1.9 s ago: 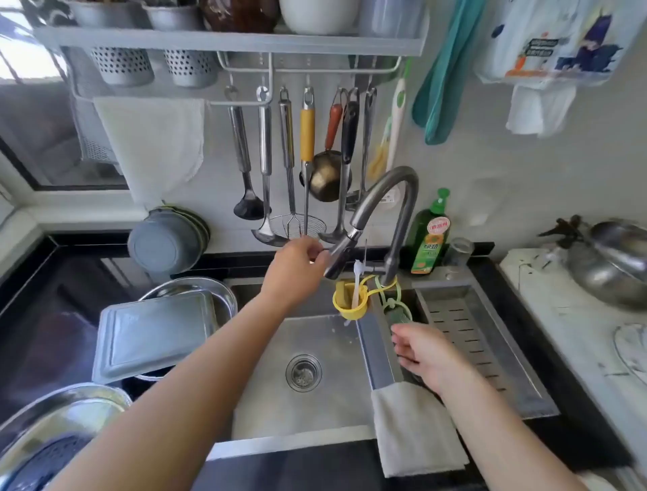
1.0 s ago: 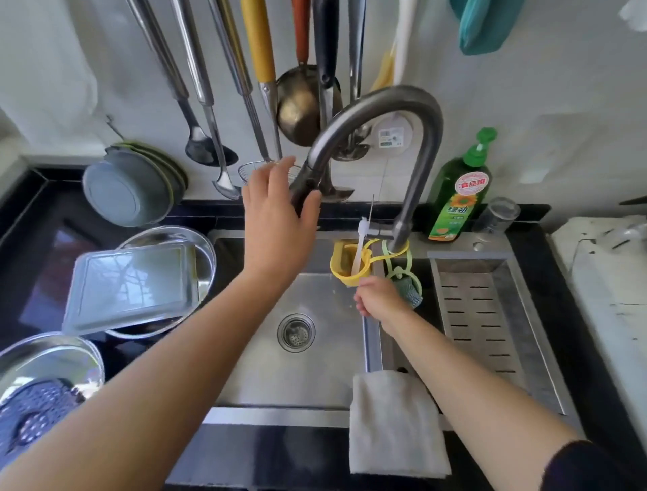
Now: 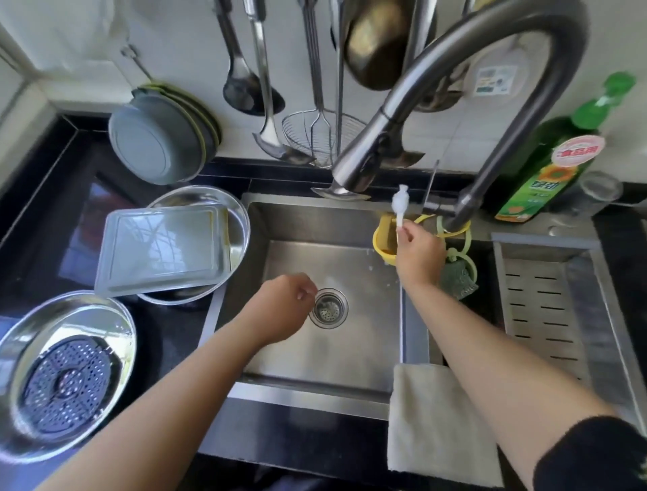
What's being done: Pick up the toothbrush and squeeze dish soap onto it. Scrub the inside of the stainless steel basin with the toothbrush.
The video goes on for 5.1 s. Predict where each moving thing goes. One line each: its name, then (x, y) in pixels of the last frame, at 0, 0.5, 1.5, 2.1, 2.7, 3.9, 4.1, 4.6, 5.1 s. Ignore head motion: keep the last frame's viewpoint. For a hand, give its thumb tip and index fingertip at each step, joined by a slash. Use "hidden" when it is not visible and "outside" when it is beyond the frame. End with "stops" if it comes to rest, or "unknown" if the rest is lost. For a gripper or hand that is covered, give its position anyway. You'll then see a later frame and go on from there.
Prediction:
white toothbrush: (399, 223) (500, 254) (595, 175) (574, 182) (370, 309) (327, 276) (340, 276) (345, 269) (343, 269)
thin steel faucet lever: (432, 184) (432, 184) (432, 184) (432, 184) (432, 184) (428, 171) stops
left hand: (307, 295)/(317, 296) (523, 227)/(531, 240) (601, 141)/(636, 146) (589, 146)/(607, 149) (375, 279)/(380, 270) (334, 253)/(341, 244) (346, 253)/(355, 244) (349, 243)/(356, 233) (348, 243)/(355, 234)
right hand: (402, 229)/(399, 232) (555, 249)/(544, 262) (610, 80)/(591, 84) (604, 82)/(587, 84) (620, 132)/(601, 134) (431, 184)/(434, 178) stops

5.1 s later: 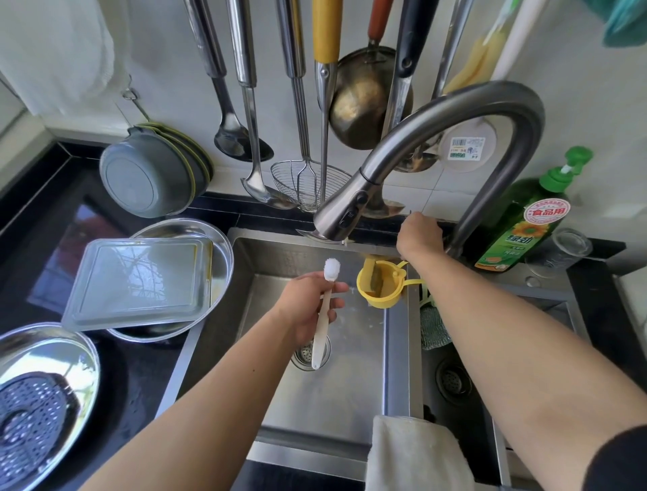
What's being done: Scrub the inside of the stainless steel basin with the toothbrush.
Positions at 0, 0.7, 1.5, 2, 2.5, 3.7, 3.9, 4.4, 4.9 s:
white toothbrush: (323, 314) (304, 324) (300, 382) (277, 392) (260, 393) (282, 395) (282, 395) (291, 383) (305, 395)
round stainless steel basin: (25, 410) (25, 410) (25, 410) (25, 410) (35, 430) (81, 400) stops
black perforated round plate: (22, 425) (22, 425) (22, 425) (22, 425) (22, 425) (105, 400) (104, 402) (78, 344) (146, 260)
thin steel faucet lever: (409, 221) (418, 218) (411, 235) stops
left hand: (329, 287)/(336, 278) (308, 296)/(316, 287) (291, 359)/(303, 364) (80, 461)/(94, 441) outside (109, 407)/(63, 371) (83, 401)/(63, 395) (24, 362)/(27, 349) (113, 286)/(117, 273)
right hand: (412, 232)/(415, 226) (413, 231)/(418, 230) (301, 396)/(283, 402) (286, 403)/(274, 410) (268, 404)/(254, 410) (289, 406)/(274, 411) (288, 404)/(274, 411) (296, 393)/(284, 397) (310, 411)/(295, 411)

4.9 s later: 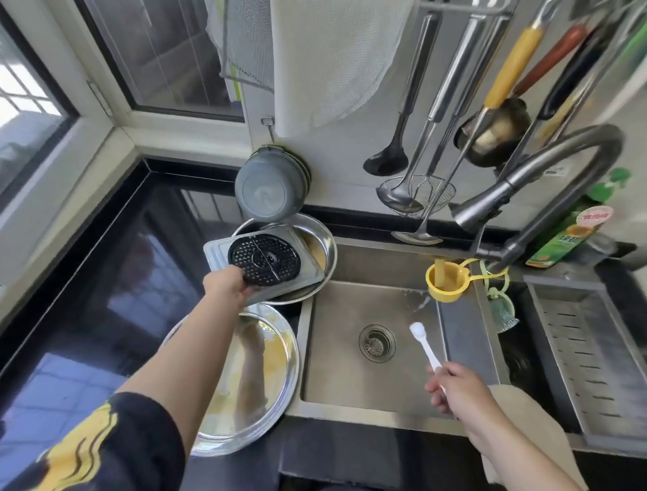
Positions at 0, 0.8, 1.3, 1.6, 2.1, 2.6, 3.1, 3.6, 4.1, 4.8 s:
white toothbrush: (434, 361) (442, 334) (414, 356) (398, 378) (401, 371) (431, 367) (480, 348) (468, 305) (444, 303) (386, 310)
round stainless steel basin: (238, 378) (238, 378) (238, 378) (238, 378) (229, 375) (277, 378) (375, 322) (388, 303) (376, 315) (386, 331)
left hand: (245, 280)/(241, 270) (363, 361)/(369, 358) (336, 395)/(349, 396) (192, 444)/(190, 420) (185, 450)/(188, 438) (226, 452)/(228, 436) (351, 333)/(352, 331) (367, 328)/(366, 324) (344, 310)/(343, 313) (354, 318)/(368, 309)
right hand: (440, 373)/(428, 374) (446, 338)/(443, 351) (414, 360)/(407, 363) (401, 388)/(393, 385) (409, 374)/(393, 363) (436, 372)/(421, 368) (480, 356)/(469, 352) (466, 315)/(459, 310) (452, 311)/(448, 292) (392, 314)/(379, 296)

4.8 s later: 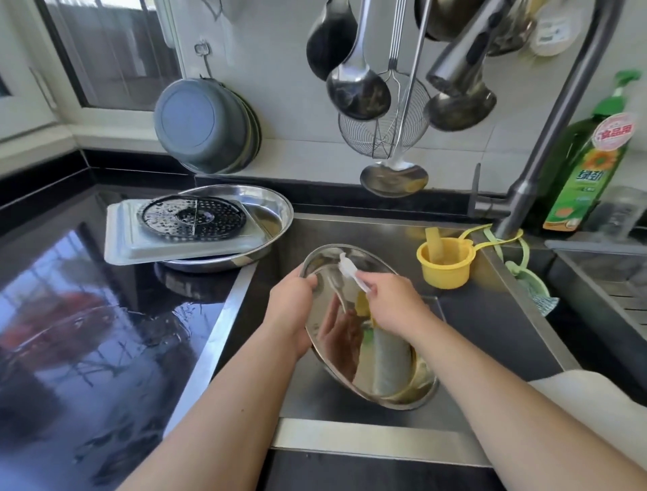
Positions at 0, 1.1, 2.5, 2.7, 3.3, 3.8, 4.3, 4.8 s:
white toothbrush: (365, 288) (338, 296) (343, 291) (336, 311) (350, 338) (340, 308) (363, 346) (377, 352)
round stainless steel basin: (370, 327) (369, 315) (374, 311) (363, 309) (359, 306) (371, 306) stops
left hand: (315, 288)/(334, 273) (304, 264)/(328, 251) (301, 265)/(324, 255) (299, 262)/(320, 250) (296, 264)/(311, 253) stops
right hand: (374, 290)/(353, 270) (346, 299)/(319, 281) (345, 290)/(318, 275) (343, 312)/(314, 297) (358, 341)/(326, 329) (345, 313)/(316, 299) (377, 342)/(346, 340) (390, 345)/(365, 345)

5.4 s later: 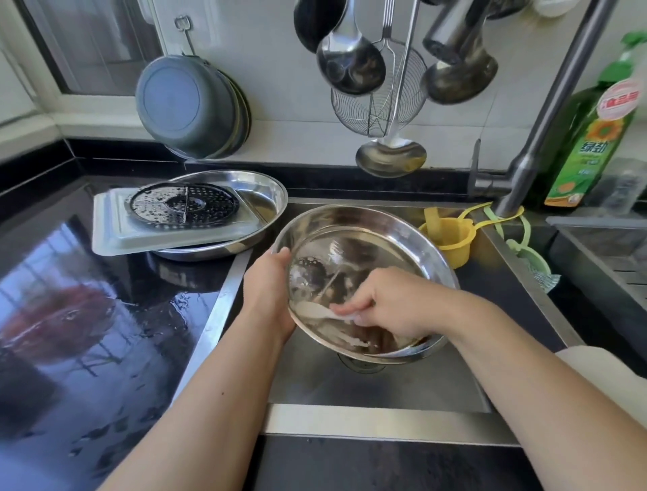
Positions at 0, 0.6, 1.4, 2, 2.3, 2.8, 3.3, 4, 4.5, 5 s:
white toothbrush: (341, 315) (325, 302) (350, 274) (309, 296) (274, 338) (253, 299) (203, 316) (208, 342) (203, 313) (282, 289)
round stainless steel basin: (365, 283) (358, 300) (372, 309) (314, 308) (237, 344) (218, 368) (217, 364) (217, 365) (203, 376) (209, 371)
left hand: (291, 256)/(303, 249) (288, 264)/(301, 248) (302, 262)/(323, 245) (203, 289)/(222, 271) (106, 331)/(132, 320) (76, 367)/(113, 334) (96, 364)/(116, 348) (98, 352)/(113, 343) (96, 361)/(88, 356) (89, 368)/(96, 367)
right hand: (348, 321)/(327, 313) (336, 300)/(310, 291) (360, 275)/(340, 257) (338, 300)/(303, 295) (299, 336)/(266, 329) (270, 312)/(253, 301) (209, 327)/(209, 319) (225, 337)/(196, 330) (216, 321)/(207, 305) (294, 295)/(295, 277)

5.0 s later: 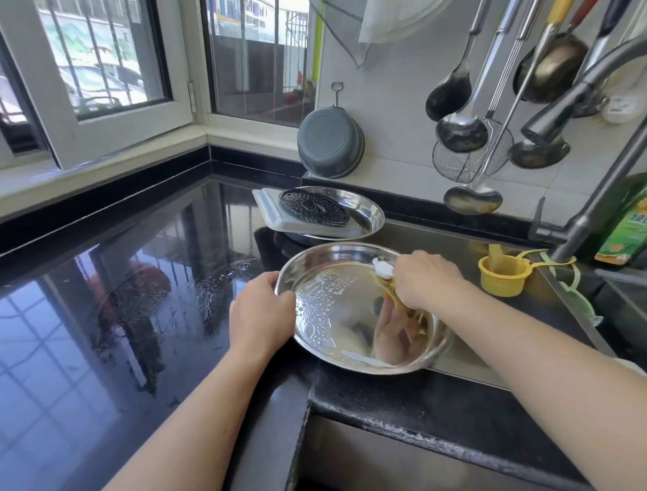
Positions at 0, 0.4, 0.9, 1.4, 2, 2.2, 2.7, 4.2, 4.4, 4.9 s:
white toothbrush: (394, 274) (330, 276) (324, 296) (362, 283) (374, 294) (394, 284) (381, 287) (425, 298) (404, 279) (385, 302)
right hand: (407, 279)/(403, 269) (342, 289)/(333, 277) (333, 295)/(313, 290) (379, 286)/(367, 296) (395, 294)/(367, 293) (412, 284)/(392, 287) (400, 290)/(382, 291) (454, 294)/(459, 311) (431, 286)/(426, 291) (405, 302)/(382, 307)

